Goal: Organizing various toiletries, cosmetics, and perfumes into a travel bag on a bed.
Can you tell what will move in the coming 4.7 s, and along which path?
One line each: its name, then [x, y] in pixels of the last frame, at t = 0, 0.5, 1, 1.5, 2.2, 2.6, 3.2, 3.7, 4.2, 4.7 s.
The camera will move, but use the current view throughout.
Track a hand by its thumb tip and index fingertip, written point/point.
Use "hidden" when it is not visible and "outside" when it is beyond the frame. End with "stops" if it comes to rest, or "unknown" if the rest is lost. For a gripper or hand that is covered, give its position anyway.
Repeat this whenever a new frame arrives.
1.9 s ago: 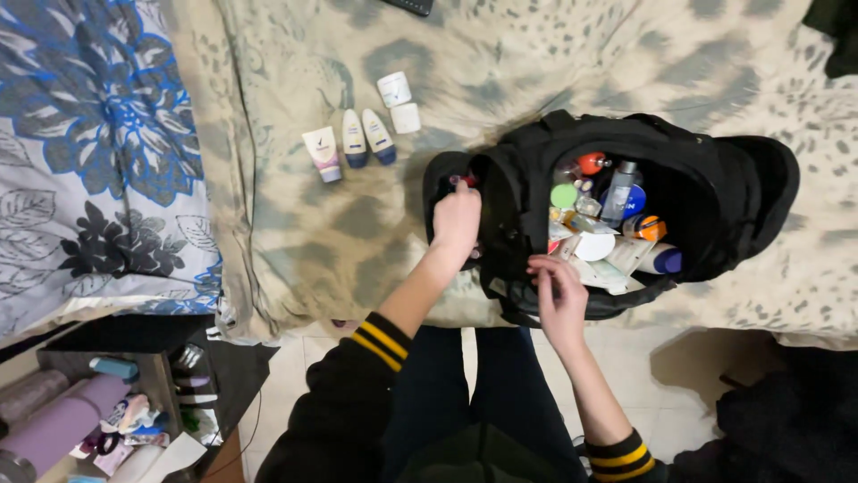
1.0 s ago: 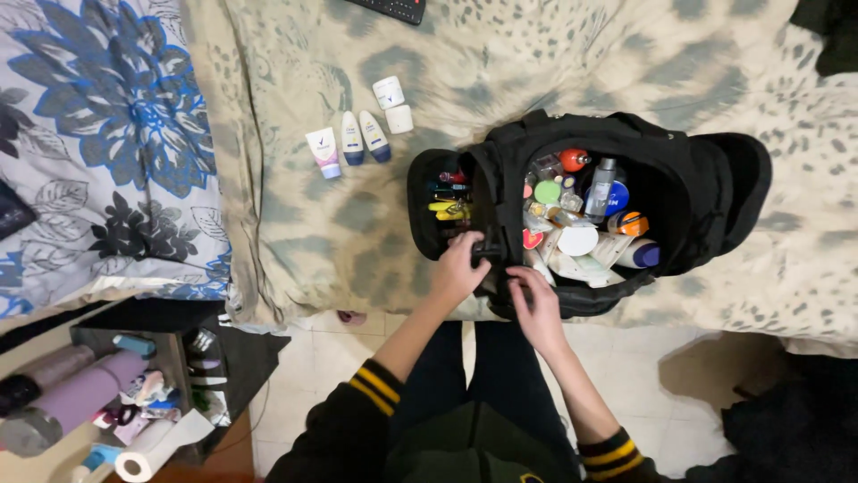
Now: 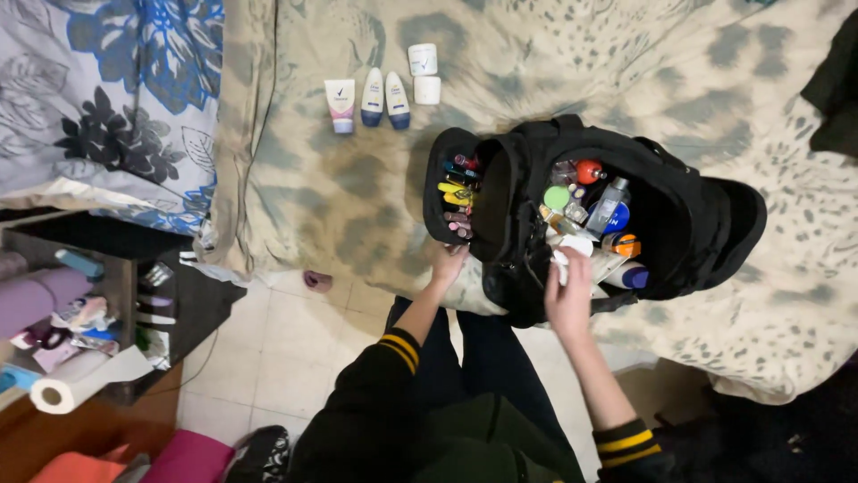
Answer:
black duffel bag: [590, 217] [591, 225] [602, 210] [595, 214] [595, 215] [594, 214] [594, 208] [592, 209] [588, 205] [580, 195]
left hand: [468, 242]/[459, 236] [467, 250]/[455, 244] [464, 263]/[462, 259] [465, 269]/[455, 253] [460, 260]/[456, 242] [468, 258]/[459, 249] [493, 217]/[471, 207] [481, 216]/[465, 221] [481, 226]/[469, 232] [469, 227]/[460, 229]
right hand: [554, 266]/[559, 249] [473, 295]/[460, 278] [470, 265]/[466, 251] [466, 270]/[462, 260] [468, 275]/[461, 263] [481, 236]/[478, 228] [484, 204]/[481, 194] [482, 205]/[484, 200] [487, 122]/[491, 114] [473, 110]/[473, 100]

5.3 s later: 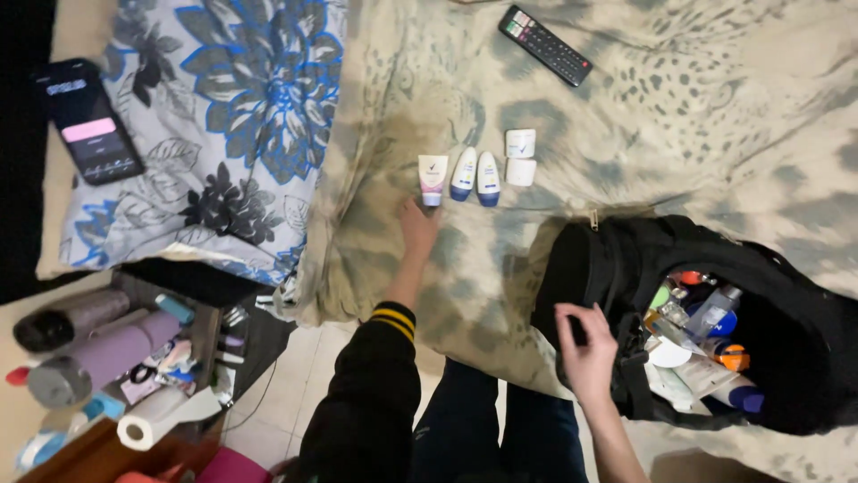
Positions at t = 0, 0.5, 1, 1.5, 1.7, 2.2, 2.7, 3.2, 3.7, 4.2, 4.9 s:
black duffel bag: [697, 322] [697, 322] [697, 322] [697, 322] [692, 321] [676, 326] [682, 321] [706, 334] [700, 331] [698, 335] [714, 348]
white and pink tube: [432, 180] [445, 191] [696, 436] outside outside outside outside [790, 369] [738, 364] [758, 366] hidden
left hand: [439, 209]/[418, 196] [448, 213]/[438, 203] [630, 433]/[628, 390] [847, 439]/[816, 393] [836, 407]/[791, 381] [768, 384]/[738, 359] [798, 397]/[767, 374] [815, 413]/[786, 388] [802, 405]/[777, 379] [817, 415]/[785, 385] [637, 319]/[630, 304]
right hand: [563, 315]/[565, 311] [550, 318]/[552, 311] [651, 402]/[631, 378] outside outside outside outside [764, 359]/[777, 354] [720, 358]/[725, 353] [740, 365]/[742, 361] [794, 339]/[798, 325]

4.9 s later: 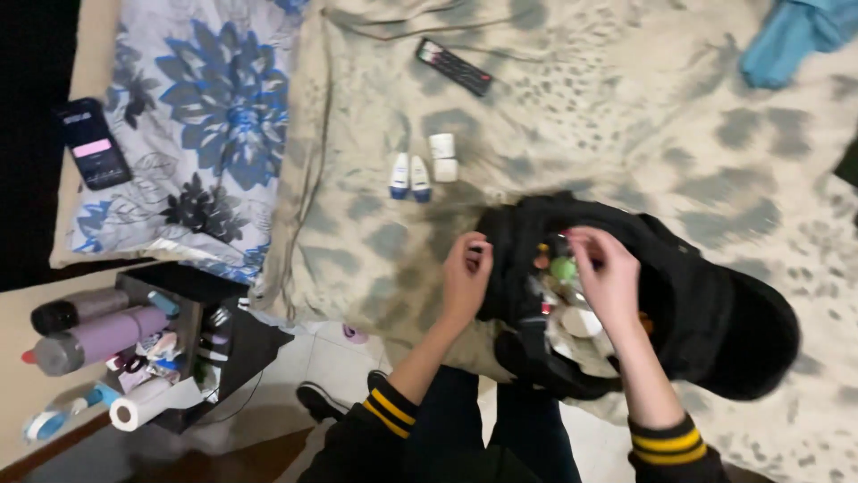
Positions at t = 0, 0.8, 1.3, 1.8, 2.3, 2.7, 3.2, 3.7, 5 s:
white roll-on deodorant with blue cap: [399, 176] [399, 176] [396, 182] [402, 197] [431, 229] [576, 336] [648, 377] [621, 366] [671, 326]
white roll-on deodorant with blue cap: [420, 178] [420, 178] [413, 191] [420, 202] [432, 210] [588, 298] [653, 329] [616, 309] [667, 279]
small white jar: [442, 145] [430, 172] [430, 168] [463, 176] [542, 224] [686, 321] [774, 364] [763, 345] [749, 350]
small white jar: [445, 170] [430, 194] [424, 189] [448, 199] [517, 245] [654, 341] [756, 389] [655, 342] [760, 311]
left hand: [490, 250]/[484, 241] [381, 252]/[377, 243] [419, 203]/[403, 179] [423, 219]/[410, 197] [443, 234]/[442, 220] [597, 336]/[591, 312] [667, 359]/[655, 345] [626, 332]/[620, 313] [682, 308]/[679, 293]
right hand: [577, 241]/[579, 231] [429, 209]/[424, 160] [421, 203]/[433, 154] [439, 213]/[473, 158] [498, 262]/[558, 210] [619, 351]/[715, 310] [702, 392]/[810, 355] [764, 357]/[789, 331] [720, 319]/[752, 291]

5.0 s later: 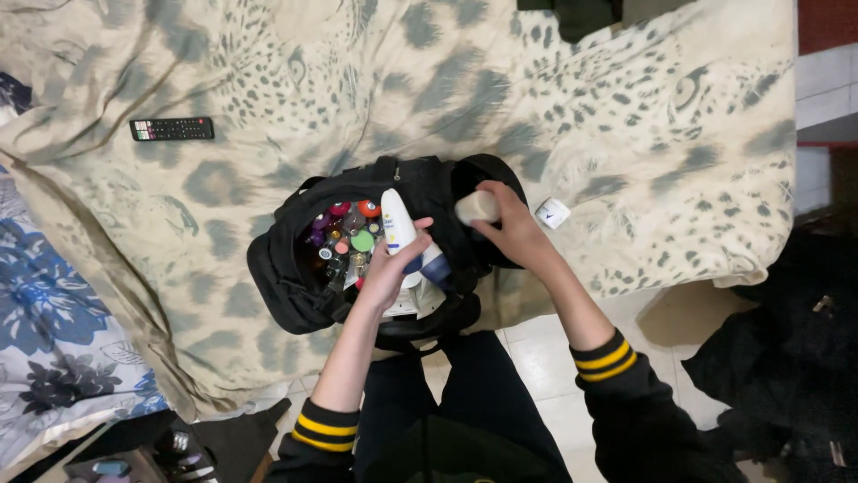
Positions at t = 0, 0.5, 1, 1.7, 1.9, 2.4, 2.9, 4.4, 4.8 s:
white roll-on deodorant with blue cap: [432, 260] [421, 265] [421, 267] [444, 283] [445, 285] [442, 279] [440, 267] [499, 193] [474, 173]
white roll-on deodorant with blue cap: [399, 228] [387, 234] [388, 236] [425, 251] [423, 254] [415, 252] [409, 242] [451, 232] [439, 234]
small white jar: [552, 212] [552, 212] [552, 212] [552, 212] [552, 212] [555, 217] [489, 210] [473, 193] [473, 193]
small white jar: [476, 208] [475, 197] [478, 220] [482, 226] [482, 224] stops
left hand: [425, 244]/[429, 226] [414, 249]/[416, 231] [414, 252]/[416, 235] [449, 284]/[454, 254] [447, 282]/[452, 252] [439, 277]/[442, 246] [435, 264]/[437, 233] [457, 258]/[459, 215] [444, 262]/[447, 217]
right hand: [474, 223]/[481, 186] [478, 191]/[478, 187] [478, 236]/[476, 208] [481, 235]/[488, 218] [482, 238]/[483, 210] [546, 228]/[560, 202] [488, 213]/[493, 186] [511, 199]/[513, 177] [482, 178]/[483, 163]

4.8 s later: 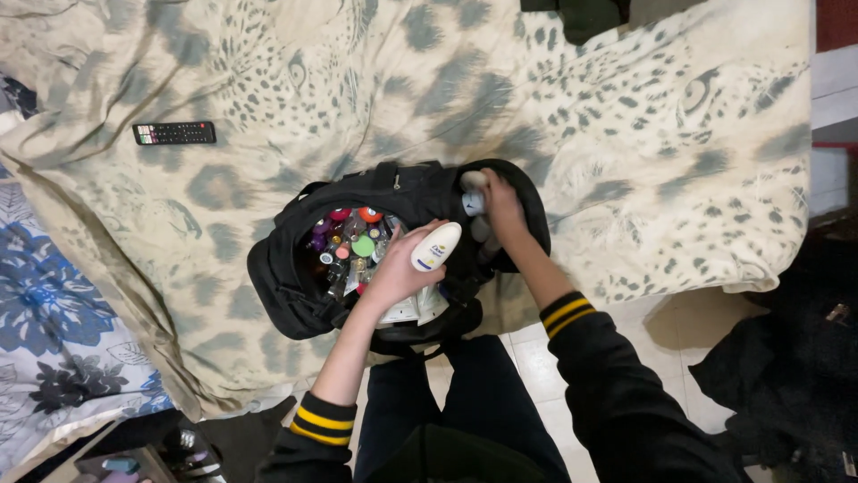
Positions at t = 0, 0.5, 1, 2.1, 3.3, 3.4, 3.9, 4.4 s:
black duffel bag: [391, 252] [391, 252] [391, 252] [391, 242] [388, 244] [388, 244] [388, 246] [371, 250]
white roll-on deodorant with blue cap: [436, 247] [437, 241] [500, 222] [488, 237] [488, 237] [488, 237] [488, 237] hidden
left hand: [442, 274]/[445, 229] [447, 262]/[442, 220] [465, 272]/[462, 237] [449, 275]/[448, 265] [462, 298]/[451, 272] [462, 297]/[450, 270] [469, 294]/[456, 266] [466, 291]/[456, 261]
right hand: [483, 186]/[484, 170] [483, 203]/[478, 191] [511, 226]/[516, 204] [499, 266]/[501, 262] [497, 266]/[498, 255] [496, 264]/[492, 259] [498, 282]/[498, 292] [473, 243]/[468, 259]

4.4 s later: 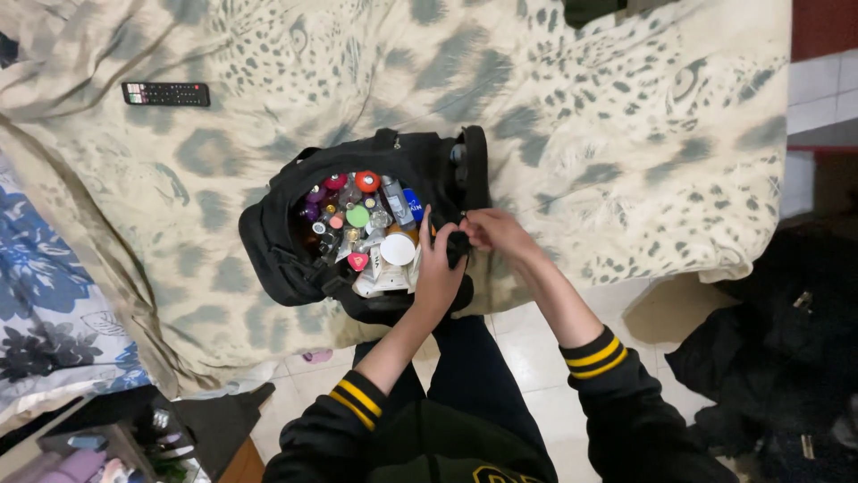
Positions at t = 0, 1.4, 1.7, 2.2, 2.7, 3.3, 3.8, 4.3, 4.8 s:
black duffel bag: [367, 223] [370, 212] [370, 213] [376, 207] [386, 220] [404, 211] [404, 214] [393, 213] [396, 200]
left hand: [464, 260]/[457, 228] [481, 231]/[470, 226] [482, 239]/[473, 233] [421, 262]/[411, 241] [353, 276]/[356, 261] [362, 314]/[348, 285] [379, 304]/[382, 293] [358, 304]/[365, 287] [343, 265]/[352, 262]
right hand: [472, 214]/[467, 229] [451, 121]/[455, 114] [455, 122]/[461, 115] [517, 163]/[519, 157] [453, 253]/[485, 237] [475, 266]/[484, 257] [461, 283]/[478, 255] [504, 282]/[495, 288] [486, 187]/[463, 210]

